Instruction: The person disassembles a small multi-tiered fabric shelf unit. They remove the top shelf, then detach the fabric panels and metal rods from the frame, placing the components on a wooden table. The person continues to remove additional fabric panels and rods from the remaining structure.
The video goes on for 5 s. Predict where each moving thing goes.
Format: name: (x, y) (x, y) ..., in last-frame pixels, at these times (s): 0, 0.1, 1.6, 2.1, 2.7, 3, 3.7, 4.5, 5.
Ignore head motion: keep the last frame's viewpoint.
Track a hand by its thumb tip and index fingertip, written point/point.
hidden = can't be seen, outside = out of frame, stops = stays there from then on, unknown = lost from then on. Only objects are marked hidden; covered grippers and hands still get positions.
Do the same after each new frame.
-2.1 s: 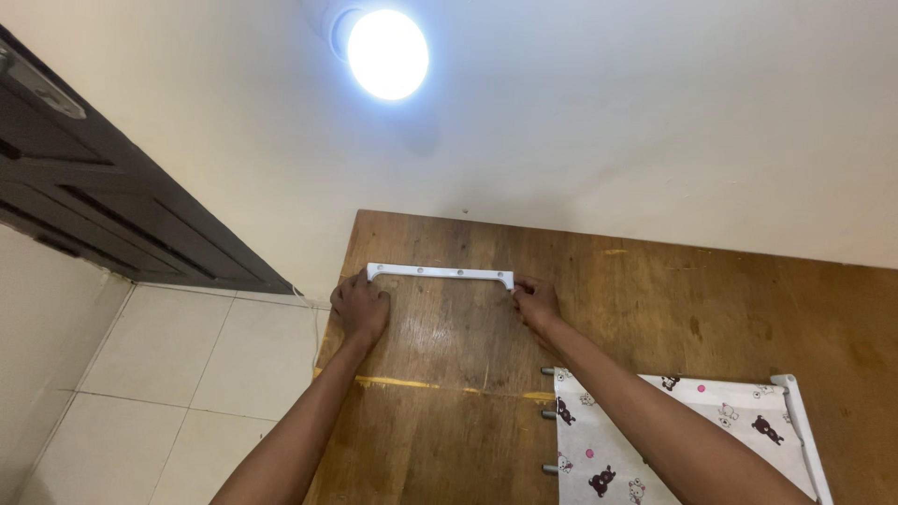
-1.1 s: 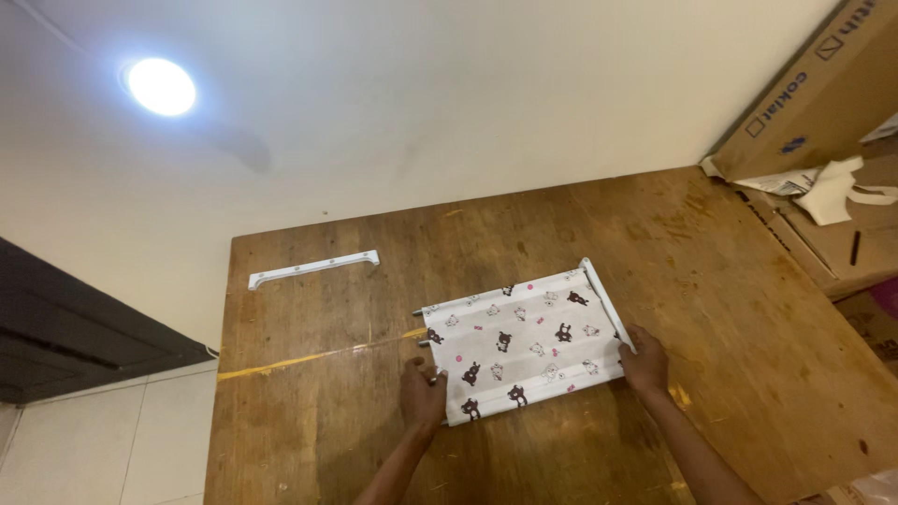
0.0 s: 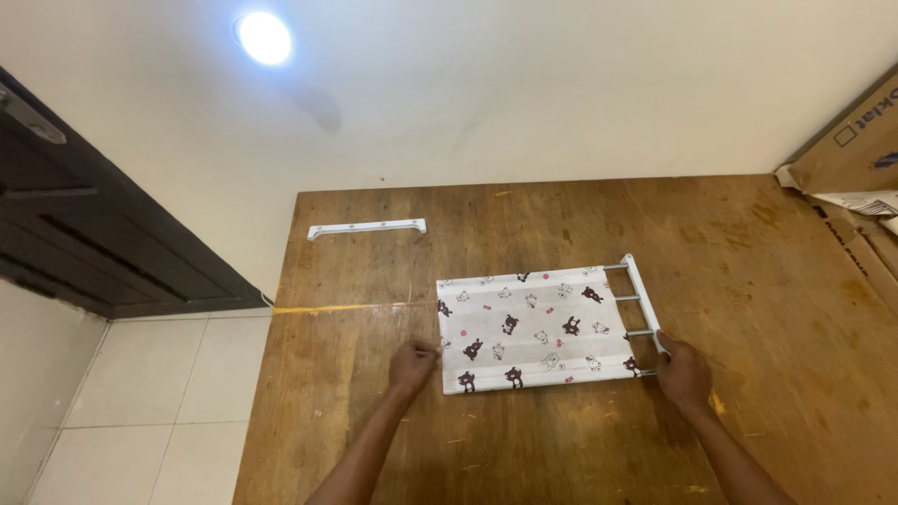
bear-print fabric panel: (533, 330) (532, 330) (446, 327) (366, 331) (284, 290) (359, 254) (589, 236) (601, 238) (604, 231)
white plastic bracket: (645, 306) (644, 308) (634, 325) stops
left hand: (437, 351)/(429, 353) (452, 354)/(442, 357) (359, 361)/(355, 349) (272, 363)/(269, 351) (222, 280)/(227, 257) (341, 245)/(353, 214) (509, 186)/(506, 174) (530, 272)/(516, 255) (532, 273)/(529, 264)
right hand: (662, 356)/(658, 332) (661, 357)/(657, 333) (544, 349)/(549, 322) (530, 346)/(540, 324) (444, 323)/(455, 321) (450, 320)/(447, 325) (706, 227)/(704, 230) (688, 278)/(707, 284) (694, 266)/(715, 274)

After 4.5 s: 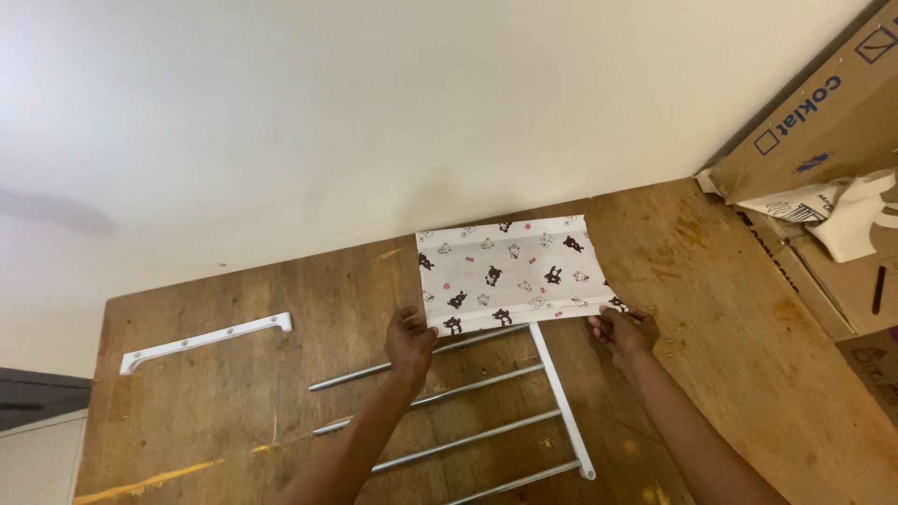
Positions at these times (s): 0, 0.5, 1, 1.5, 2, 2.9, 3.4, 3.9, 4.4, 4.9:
white plastic bracket: (560, 396) (560, 396) (533, 429) (492, 461) (474, 489) (487, 475) (507, 442) stops
silver metal rod: (418, 356) (418, 356) (386, 397) (337, 440) (304, 468) (247, 484) (242, 460) (200, 366) (233, 268) (238, 254)
left hand: (434, 330)/(417, 309) (435, 337)/(430, 325) (400, 407)/(406, 379) (394, 434)/(394, 399) (444, 460)/(436, 424) (405, 434)/(395, 433) (350, 445)/(358, 431) (102, 400)/(59, 381) (104, 291)/(99, 284) (148, 288)/(115, 273)
right hand: (604, 309)/(624, 310) (609, 298)/(631, 302) (521, 394)/(531, 383) (479, 434)/(481, 411) (451, 425)/(449, 410) (452, 423)/(457, 407) (399, 414)/(398, 414) (360, 327)/(370, 324) (353, 257)/(355, 247) (333, 257)/(353, 236)

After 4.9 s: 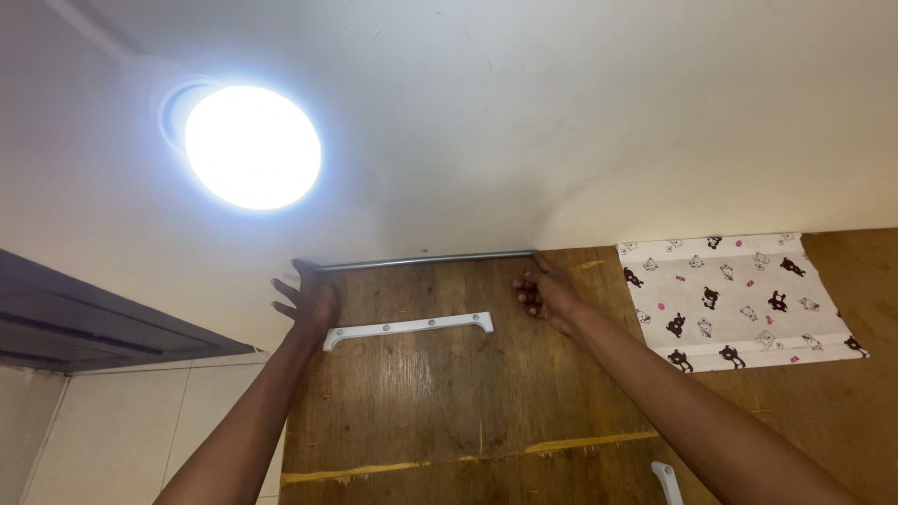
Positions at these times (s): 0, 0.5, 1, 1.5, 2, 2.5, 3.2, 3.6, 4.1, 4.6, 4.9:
white plastic bracket: (668, 484) (668, 484) outside (618, 407) (621, 404) (627, 420) (622, 447) (635, 452) stops
silver metal rod: hidden hidden outside (505, 479) (475, 482) (452, 492) outside (511, 470) (474, 396) (429, 285) (430, 266)
left hand: (329, 283)/(295, 263) (345, 355)/(312, 319) outside (521, 504)/(526, 468) (644, 500)/(649, 471) outside/(615, 496) outside (454, 473)/(450, 459) (346, 425)/(294, 382) (316, 301)/(293, 284) (334, 287)/(307, 266)
right hand: (530, 276)/(541, 254) (594, 350)/(602, 311) outside (646, 474)/(638, 458) (663, 499)/(648, 473) outside/(654, 485) (654, 501)/(652, 480) (697, 478)/(693, 470) (642, 405)/(645, 395) (551, 293)/(554, 270) (542, 283)/(552, 256)

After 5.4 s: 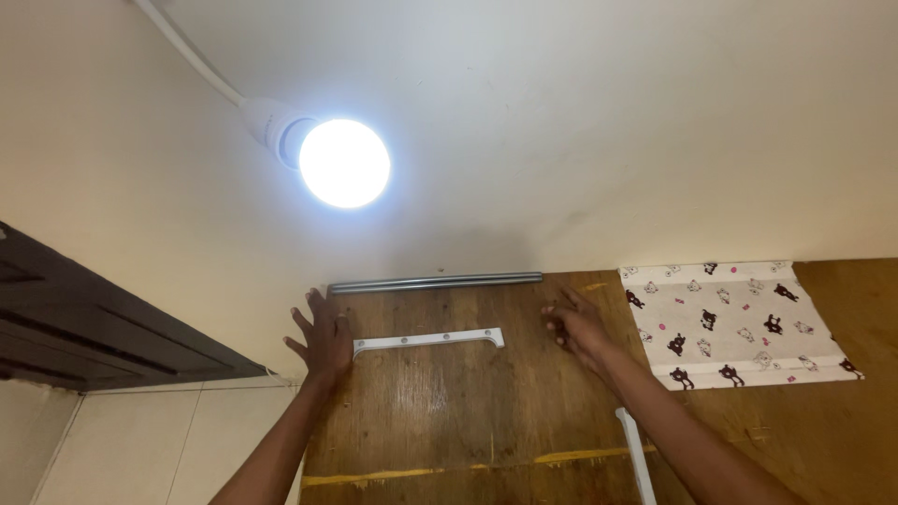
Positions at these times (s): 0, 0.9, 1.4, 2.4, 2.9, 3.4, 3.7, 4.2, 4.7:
white plastic bracket: (637, 459) (620, 451) (681, 413) (634, 433) (616, 460) (636, 472) stops
silver metal rod: hidden outside outside outside outside (486, 470) (517, 432) (460, 324) (438, 292)
left hand: (342, 314)/(313, 290) outside outside/(694, 498) outside outside (542, 446)/(548, 434) (382, 425)/(375, 406) (342, 348)/(320, 322) (351, 314)/(327, 286)
right hand: (551, 310)/(565, 285) (651, 503)/(636, 494) (722, 497)/(699, 488) (654, 482)/(640, 479) (621, 483)/(623, 467) (649, 455)/(636, 445) (669, 412)/(670, 402) (581, 325)/(581, 309) (538, 299)/(543, 286)

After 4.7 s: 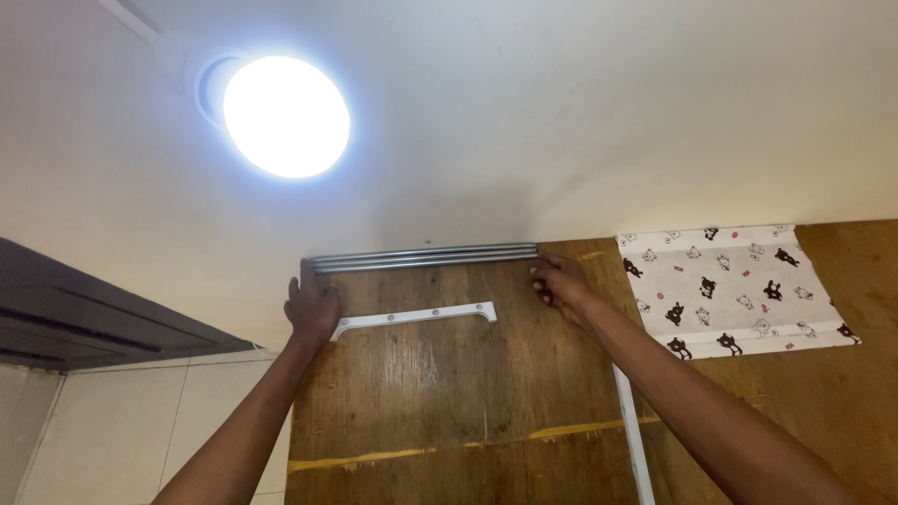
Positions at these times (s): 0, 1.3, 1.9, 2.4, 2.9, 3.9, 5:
white plastic bracket: (633, 436) (617, 394) (681, 359) (592, 403) (600, 424) stops
silver metal rod: hidden outside outside outside (459, 474) (439, 291) (428, 265)
left hand: (332, 288)/(305, 258) outside/(536, 495) outside outside (589, 483)/(606, 474) (318, 307)/(303, 287) (331, 280)/(305, 267)
right hand: (533, 270)/(537, 255) (640, 457)/(630, 461) (717, 483)/(692, 463) (615, 483)/(622, 480) (620, 462)/(610, 451) (556, 282)/(557, 278) (546, 267)/(545, 254)

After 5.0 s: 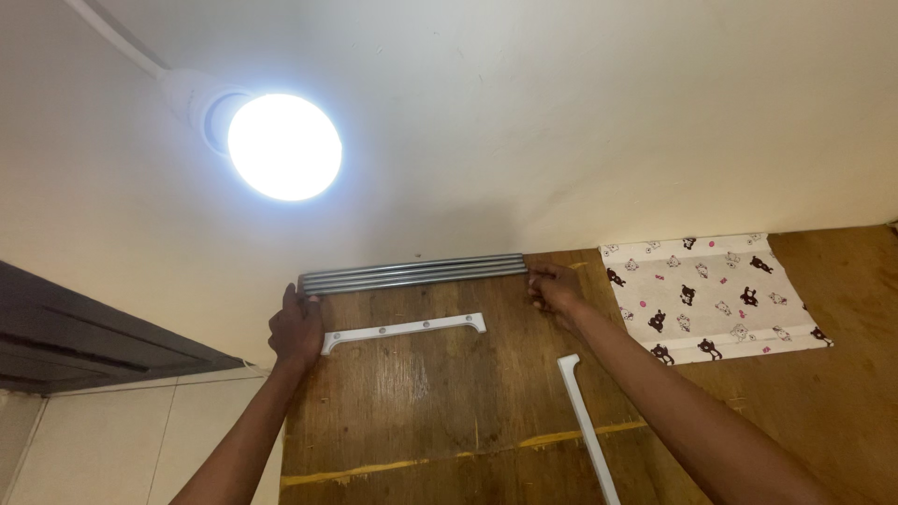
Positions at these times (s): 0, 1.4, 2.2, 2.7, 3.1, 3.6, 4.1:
white plastic bracket: (589, 435) (507, 447) (406, 355) (420, 358) (424, 352) (402, 351) (402, 351)
left hand: (316, 298)/(290, 286) (405, 442)/(401, 431) (323, 363)/(307, 339) (342, 367)/(331, 336) (339, 378)/(333, 359) (373, 437)/(358, 402) outside/(340, 503)
right hand: (532, 282)/(531, 270) (584, 496)/(580, 494) (480, 353)/(481, 326) (495, 352)/(499, 324) (508, 354)/(515, 339) (563, 402)/(568, 380) (714, 496)/(706, 422)

